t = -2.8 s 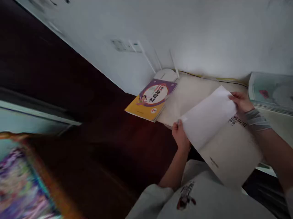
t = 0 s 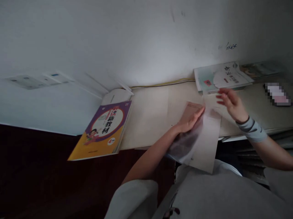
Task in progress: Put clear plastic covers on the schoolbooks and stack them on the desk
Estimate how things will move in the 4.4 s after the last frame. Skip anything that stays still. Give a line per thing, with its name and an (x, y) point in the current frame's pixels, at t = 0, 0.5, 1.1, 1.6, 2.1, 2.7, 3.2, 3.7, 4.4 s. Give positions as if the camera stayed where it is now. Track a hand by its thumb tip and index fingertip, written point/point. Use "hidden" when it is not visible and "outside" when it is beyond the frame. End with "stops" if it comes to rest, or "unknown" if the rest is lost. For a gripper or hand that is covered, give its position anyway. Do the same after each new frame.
pink history book: (198, 137) (200, 136) (199, 134) (197, 132) (199, 128) (189, 117) (187, 119) (186, 118) (184, 119)
clear plastic book cover: (198, 134) (193, 133) (203, 129) (200, 133) (205, 128) (190, 115) (188, 116) (187, 115) (185, 118)
right hand: (221, 98)/(218, 92) (201, 106)/(204, 104) (220, 83)/(218, 83) (213, 137)/(211, 127) unknown

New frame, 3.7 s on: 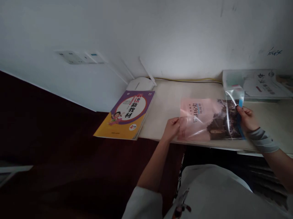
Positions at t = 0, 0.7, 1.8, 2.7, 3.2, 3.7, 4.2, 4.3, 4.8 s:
pink history book: (211, 120) (207, 121) (210, 126) (229, 119) (215, 126) (215, 126) (214, 125) (214, 125) (213, 123)
clear plastic book cover: (212, 117) (208, 119) (212, 123) (233, 111) (215, 124) (215, 125) (214, 124) (214, 124) (213, 122)
left hand: (181, 118)/(178, 125) (202, 125)/(197, 110) (187, 107)/(185, 109) (178, 89)/(184, 88) (189, 102)/(189, 99) (217, 150)/(213, 129) (197, 139)/(195, 123) (196, 134)/(193, 120) (200, 111)/(199, 103)
right hand: (239, 107)/(240, 114) (225, 119)/(228, 105) (234, 111)/(235, 101) outside/(290, 82) (240, 97)/(239, 91) (215, 155)/(211, 135) (236, 142)/(231, 129) (236, 138)/(231, 127) (222, 116)/(221, 109)

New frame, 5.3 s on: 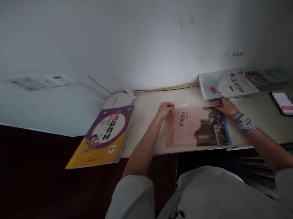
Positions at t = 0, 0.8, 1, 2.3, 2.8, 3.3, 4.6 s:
left hand: (174, 107)/(174, 107) (169, 109)/(167, 106) (168, 109)/(168, 104) (175, 137)/(179, 134) (211, 153)/(205, 135) (210, 150)/(205, 135) (181, 149)/(181, 140)
right hand: (215, 107)/(218, 103) (218, 101)/(220, 102) (218, 97)/(222, 98) (225, 127)/(229, 130) (224, 127)/(229, 130) (223, 127)/(222, 126) (226, 143)/(225, 130)

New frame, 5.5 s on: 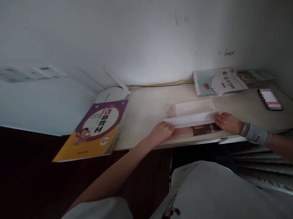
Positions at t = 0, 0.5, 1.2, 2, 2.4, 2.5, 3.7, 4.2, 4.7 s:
pink history book: (192, 120) (192, 119) (195, 126) (199, 128) (212, 76) (220, 71) (220, 81) stops
clear plastic book cover: (192, 122) (192, 119) (195, 126) (199, 128) (212, 76) (220, 71) (220, 81) stops
left hand: (169, 130)/(170, 132) (167, 105)/(168, 107) (175, 112)/(174, 111) (178, 108)/(180, 108) (162, 85)/(155, 80) (178, 87)/(176, 84) (203, 95)/(204, 93) (204, 93)/(203, 95) (202, 93)/(204, 92)
right hand: (219, 122)/(218, 123) (212, 97)/(212, 101) (206, 107)/(208, 108) (193, 107)/(193, 106) (228, 76)/(227, 74) (231, 80)/(232, 78) (227, 89)/(224, 94) (227, 89)/(224, 94) (222, 92)/(222, 97)

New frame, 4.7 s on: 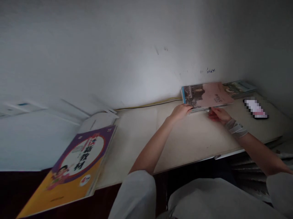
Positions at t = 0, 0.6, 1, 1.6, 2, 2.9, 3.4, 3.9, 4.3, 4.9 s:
left hand: (191, 110)/(193, 109) (196, 109)/(197, 103) (199, 105)/(196, 104) (197, 114)/(198, 100) (187, 104)/(191, 100) (197, 103)/(195, 100) (192, 109)/(195, 105) (194, 112)/(195, 105) (195, 113)/(195, 104) (153, 143)/(145, 138)
right hand: (210, 107)/(211, 111) (209, 104)/(208, 104) (207, 104)/(207, 104) (210, 103)/(209, 103) (211, 102)/(209, 105) (207, 101)/(207, 102) (228, 99)/(223, 97) (230, 96)/(227, 97) (232, 100)/(231, 93) (203, 138)/(197, 132)

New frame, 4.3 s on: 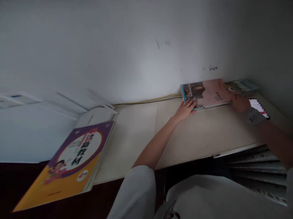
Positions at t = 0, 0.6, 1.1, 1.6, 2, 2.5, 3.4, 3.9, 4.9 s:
clear plastic book cover: (130, 139) (130, 139) (138, 146) (145, 153) (140, 147) (167, 152) (185, 146) (184, 143) (182, 144)
purple and yellow textbook: (72, 162) (72, 162) (72, 162) (72, 162) (72, 162) (72, 162) (72, 162) (72, 162) (60, 165)
left hand: (195, 111)/(195, 102) (151, 141)/(144, 135) (143, 144)/(153, 138) (120, 156)/(135, 140) (125, 160)/(141, 155) (99, 184)/(127, 159) (148, 129)/(148, 129) (149, 128)/(149, 125) unknown
right hand: (233, 100)/(233, 93) (203, 137)/(197, 131) (172, 145)/(169, 136) (170, 155)/(168, 140) (174, 156)/(170, 148) (181, 127)/(187, 128) (219, 129)/(218, 119) (217, 137)/(213, 126) (215, 136)/(211, 126)

